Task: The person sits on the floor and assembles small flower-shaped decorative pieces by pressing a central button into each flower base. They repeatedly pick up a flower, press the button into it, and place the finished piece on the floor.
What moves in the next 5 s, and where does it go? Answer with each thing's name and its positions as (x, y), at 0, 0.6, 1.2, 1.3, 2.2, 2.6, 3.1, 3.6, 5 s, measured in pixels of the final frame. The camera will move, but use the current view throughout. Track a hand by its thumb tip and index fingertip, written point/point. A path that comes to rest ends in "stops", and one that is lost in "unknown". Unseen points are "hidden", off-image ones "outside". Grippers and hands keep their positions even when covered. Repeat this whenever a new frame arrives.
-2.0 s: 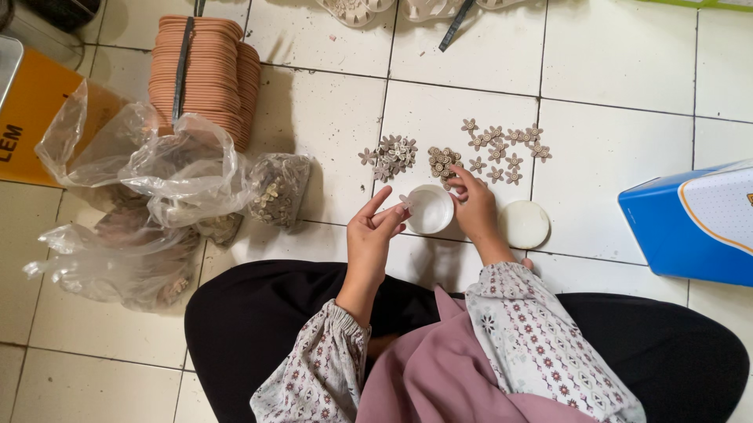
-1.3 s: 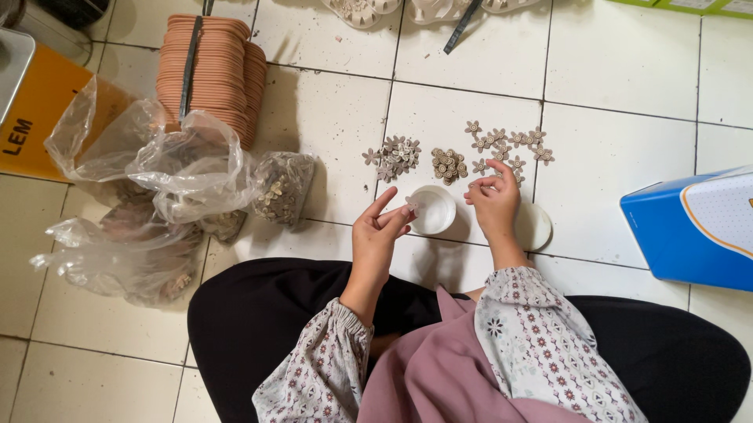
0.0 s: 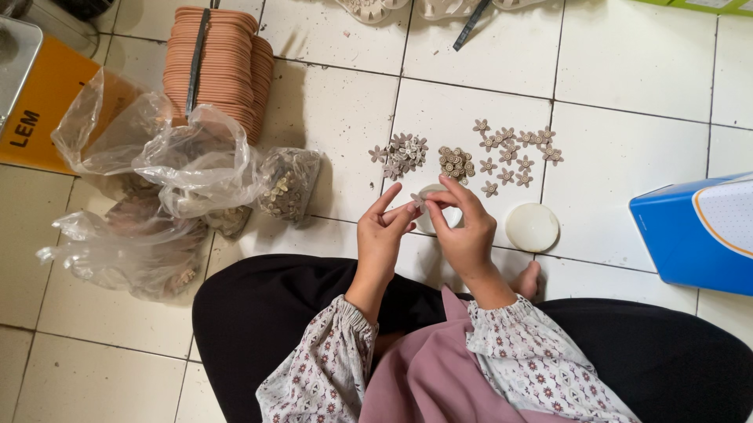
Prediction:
taupe flower base: (418, 201) (414, 197) (408, 203) (408, 202) (411, 203) (420, 212) (474, 135) (474, 135) hidden
small round button: (425, 201) (417, 199) (409, 204) (410, 204) (414, 206) (439, 176) (474, 135) (474, 135) hidden
left hand: (412, 206)/(399, 185) (405, 204)/(395, 183) (404, 206)/(384, 180) (386, 202)/(384, 179) (387, 197)/(377, 174) (421, 216)/(382, 173) (397, 202)/(396, 197) (374, 185)/(372, 178) (390, 182)/(387, 173)
right hand: (430, 202)/(445, 176) (450, 204)/(450, 177) (461, 201)/(455, 174) (463, 199)/(457, 173) (452, 197)/(447, 175) (427, 205)/(431, 182) (495, 174)/(509, 157) (478, 191)/(468, 168) (468, 158)/(480, 127)

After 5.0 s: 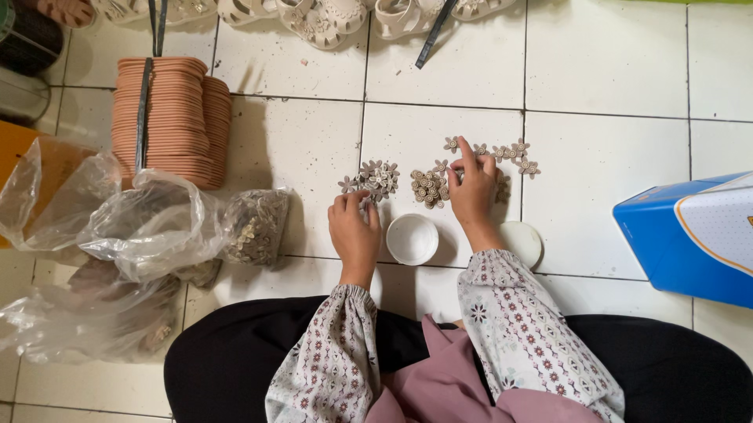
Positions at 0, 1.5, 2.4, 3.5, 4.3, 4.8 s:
taupe flower base: hidden (401, 189) (399, 196) (392, 195) (394, 195) (442, 153)
small round button: hidden hidden hidden (392, 195) (393, 196) (442, 153)
left hand: (370, 204)/(366, 195) (392, 195)/(398, 190) (394, 199)/(397, 195) (381, 191)/(393, 196) (372, 192)/(389, 198) (354, 190)/(355, 186)
right hand: (448, 170)/(456, 138) (408, 192)/(420, 140) (412, 193)/(410, 155) (417, 189)/(412, 155) (412, 191)/(413, 156) (462, 172)/(484, 147)

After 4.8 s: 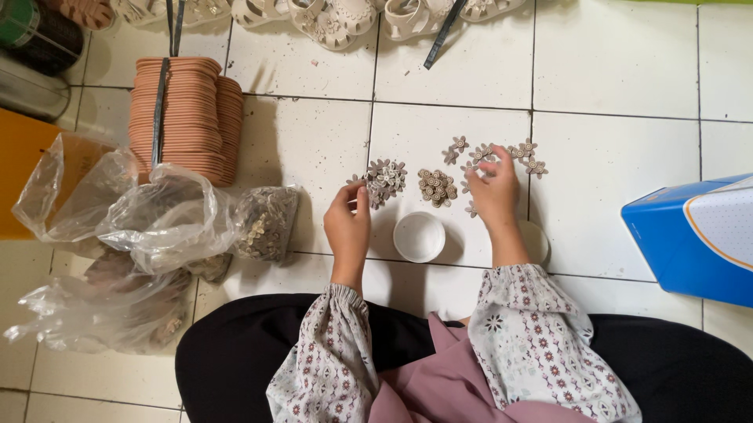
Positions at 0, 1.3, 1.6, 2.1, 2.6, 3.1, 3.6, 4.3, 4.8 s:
taupe flower base: hidden (369, 225) (381, 249) (391, 221) (392, 223) (401, 221) (396, 223) (402, 225) (407, 227)
left hand: (362, 188)/(362, 185) (358, 227)/(360, 230) (377, 250)/(372, 238) (382, 225)/(384, 215) (384, 222)/(386, 215) (398, 226)/(395, 216) (389, 224)/(393, 213) (399, 229)/(386, 208) (401, 229)/(387, 206)
right hand: (469, 172)/(492, 147) (447, 250)/(417, 224) (449, 251)/(415, 225) (449, 250)/(417, 228) (458, 236)/(424, 216) (460, 238)/(434, 214) (457, 245)/(428, 228) (461, 246)/(437, 222) (440, 251)/(413, 226)

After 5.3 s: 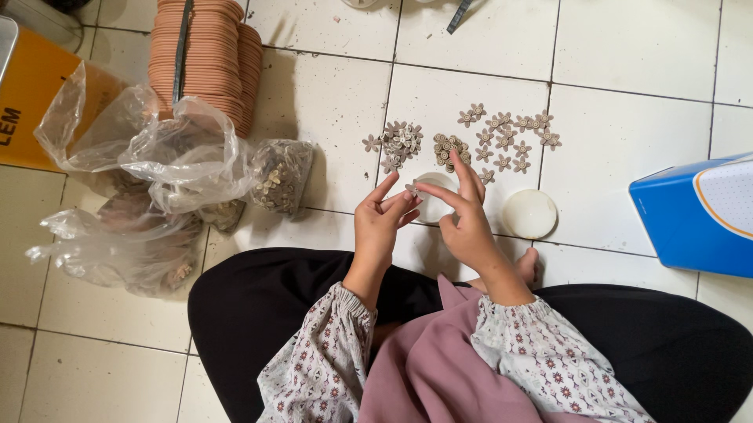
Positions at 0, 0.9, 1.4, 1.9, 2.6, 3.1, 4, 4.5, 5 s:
small round button: hidden hidden hidden hidden hidden hidden (431, 186) (421, 190) (412, 191)
right hand: (451, 218)/(418, 190) (457, 213)/(418, 190) (455, 210)/(416, 194) (455, 210)/(415, 194) (481, 176)/(481, 153) (460, 182)/(469, 151) (435, 186)/(446, 156) (426, 193)/(433, 164) (433, 197)/(431, 168)

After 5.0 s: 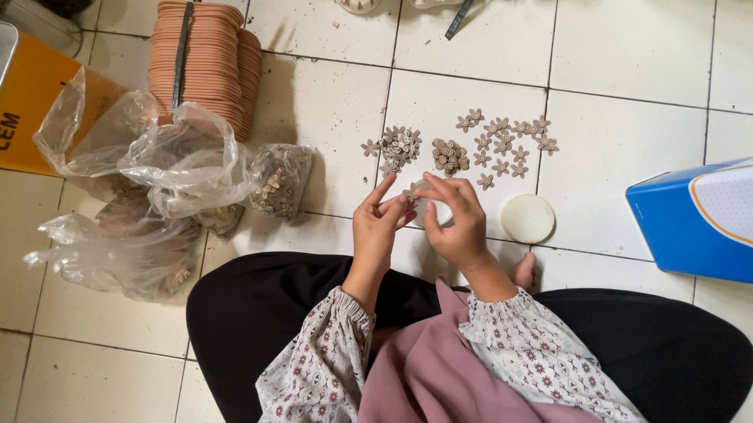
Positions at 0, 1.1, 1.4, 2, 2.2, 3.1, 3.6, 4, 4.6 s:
taupe flower base: (411, 194) (405, 191) (403, 191) (406, 193) (405, 193) (463, 135) stops
small round button: (411, 195) (406, 193) (406, 193) (406, 194) (405, 195) (463, 135) stops
left hand: (403, 198)/(393, 175) (385, 191)/(385, 174) (403, 195)/(385, 174) (376, 191)/(373, 170) (378, 190)/(372, 170) (379, 189)/(391, 206) (366, 183)/(375, 183) (377, 175)/(370, 166) (379, 174)/(373, 176)
right hand: (431, 201)/(430, 173) (448, 199)/(444, 167) (447, 199)/(442, 167) (444, 194)/(441, 166) (439, 193)/(436, 168) (486, 153)/(496, 144) (470, 174)/(474, 152) (464, 178)/(468, 156) (461, 202)/(451, 177)

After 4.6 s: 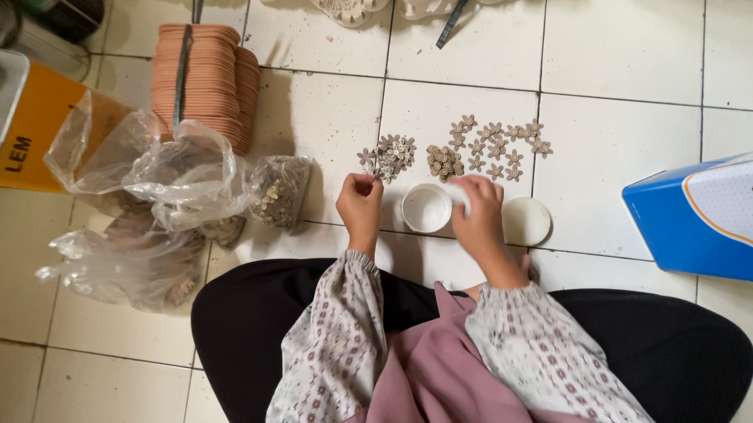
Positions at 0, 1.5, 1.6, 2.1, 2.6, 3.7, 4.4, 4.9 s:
taupe flower base: (375, 176) (394, 197) (396, 196) (412, 197) (410, 199) (406, 194) stops
left hand: (378, 181)/(372, 183) (385, 197)/(391, 190) (389, 198)/(393, 189) (405, 203)/(392, 183) stops
right hand: (460, 206)/(449, 182) (473, 207)/(439, 191) (477, 205)/(443, 191) (448, 221)/(427, 199) (445, 222)/(418, 199) (447, 220)/(409, 198) (446, 220)/(409, 197) (444, 220)/(430, 192)

